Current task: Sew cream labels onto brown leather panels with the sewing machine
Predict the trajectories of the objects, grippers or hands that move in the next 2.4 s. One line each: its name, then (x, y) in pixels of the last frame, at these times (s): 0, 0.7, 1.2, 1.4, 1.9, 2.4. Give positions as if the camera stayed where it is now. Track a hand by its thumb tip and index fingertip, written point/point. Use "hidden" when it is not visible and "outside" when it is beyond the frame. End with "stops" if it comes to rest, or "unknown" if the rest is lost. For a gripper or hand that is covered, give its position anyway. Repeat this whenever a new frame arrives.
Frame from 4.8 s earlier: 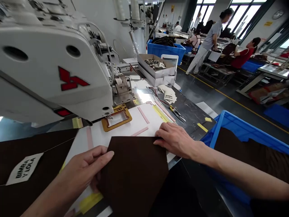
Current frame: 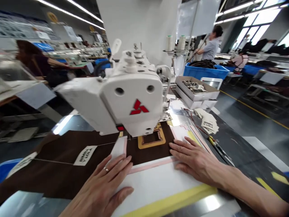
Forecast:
brown leather panel: (149, 146) (152, 144) (150, 144) (150, 143) (153, 150) (154, 150)
right hand: (178, 166)/(169, 152) (183, 174)/(174, 157) (183, 175)/(177, 155) (181, 173)/(176, 156) (183, 172)/(177, 159) (184, 171)/(177, 158)

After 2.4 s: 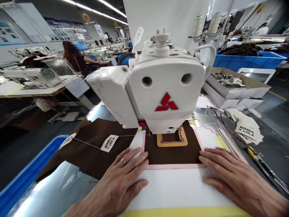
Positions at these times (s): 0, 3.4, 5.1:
brown leather panel: (172, 148) (175, 142) hidden
left hand: (143, 179)/(149, 163) (139, 173)/(147, 159) unknown
right hand: (207, 179)/(199, 162) (207, 177)/(203, 166) (272, 135)/(260, 137)

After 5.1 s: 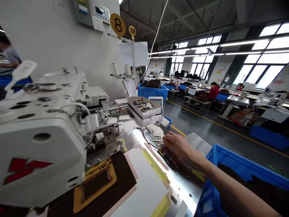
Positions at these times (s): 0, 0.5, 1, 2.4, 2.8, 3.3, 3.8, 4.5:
brown leather panel: hidden hidden (89, 194) (78, 209) (84, 207) (85, 206) (84, 205) (79, 213)
cream BIMBA Y LOLA label: (158, 137) (158, 139) (158, 136) (96, 192) (97, 190) (97, 191) (97, 192) (92, 195)
right hand: (164, 141)/(162, 144) (160, 140)/(161, 139) (160, 134)/(162, 137) (99, 181)/(99, 182) (102, 177)/(103, 180) (104, 187)/(106, 192) (107, 178)/(107, 184) (94, 194)/(96, 195)

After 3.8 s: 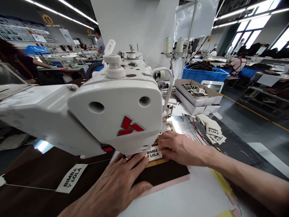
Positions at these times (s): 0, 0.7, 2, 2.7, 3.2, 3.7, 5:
brown leather panel: (159, 168) (157, 172) (146, 174) stops
cream BIMBA Y LOLA label: (153, 154) (149, 155) (148, 157) (148, 153) (148, 151) (150, 148) (144, 157)
left hand: (149, 184)/(149, 159) (143, 185)/(148, 160) (122, 197)/(128, 174) (120, 195)/(125, 166) (116, 190)/(122, 164) (116, 193)/(124, 172) (135, 180)/(146, 159)
right hand: (164, 149)/(163, 153) (153, 156)/(153, 157) (150, 155)/(155, 159) (149, 151)/(153, 154) (149, 148)/(154, 150) (161, 149)/(158, 150) (150, 174)/(147, 164)

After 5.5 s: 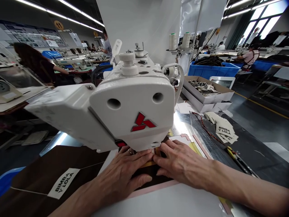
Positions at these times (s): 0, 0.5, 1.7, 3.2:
cream BIMBA Y LOLA label: (153, 153) (147, 155) (148, 156) (158, 151)
left hand: (144, 175)/(154, 157) (146, 173)/(153, 157) (145, 172)/(155, 157) (114, 188)/(119, 166)
right hand: (158, 173)/(156, 162) (173, 174)/(167, 160) (193, 160)/(187, 153) (197, 163)/(190, 159)

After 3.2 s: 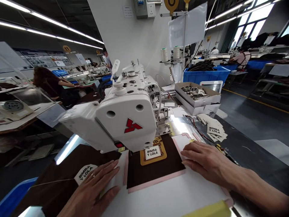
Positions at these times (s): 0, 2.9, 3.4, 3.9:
brown leather panel: (153, 163) hidden (109, 179) (111, 178)
cream BIMBA Y LOLA label: (153, 153) hidden (111, 177) (113, 176)
brown leather panel with sewn label: (84, 175) hidden (55, 194) (25, 212)

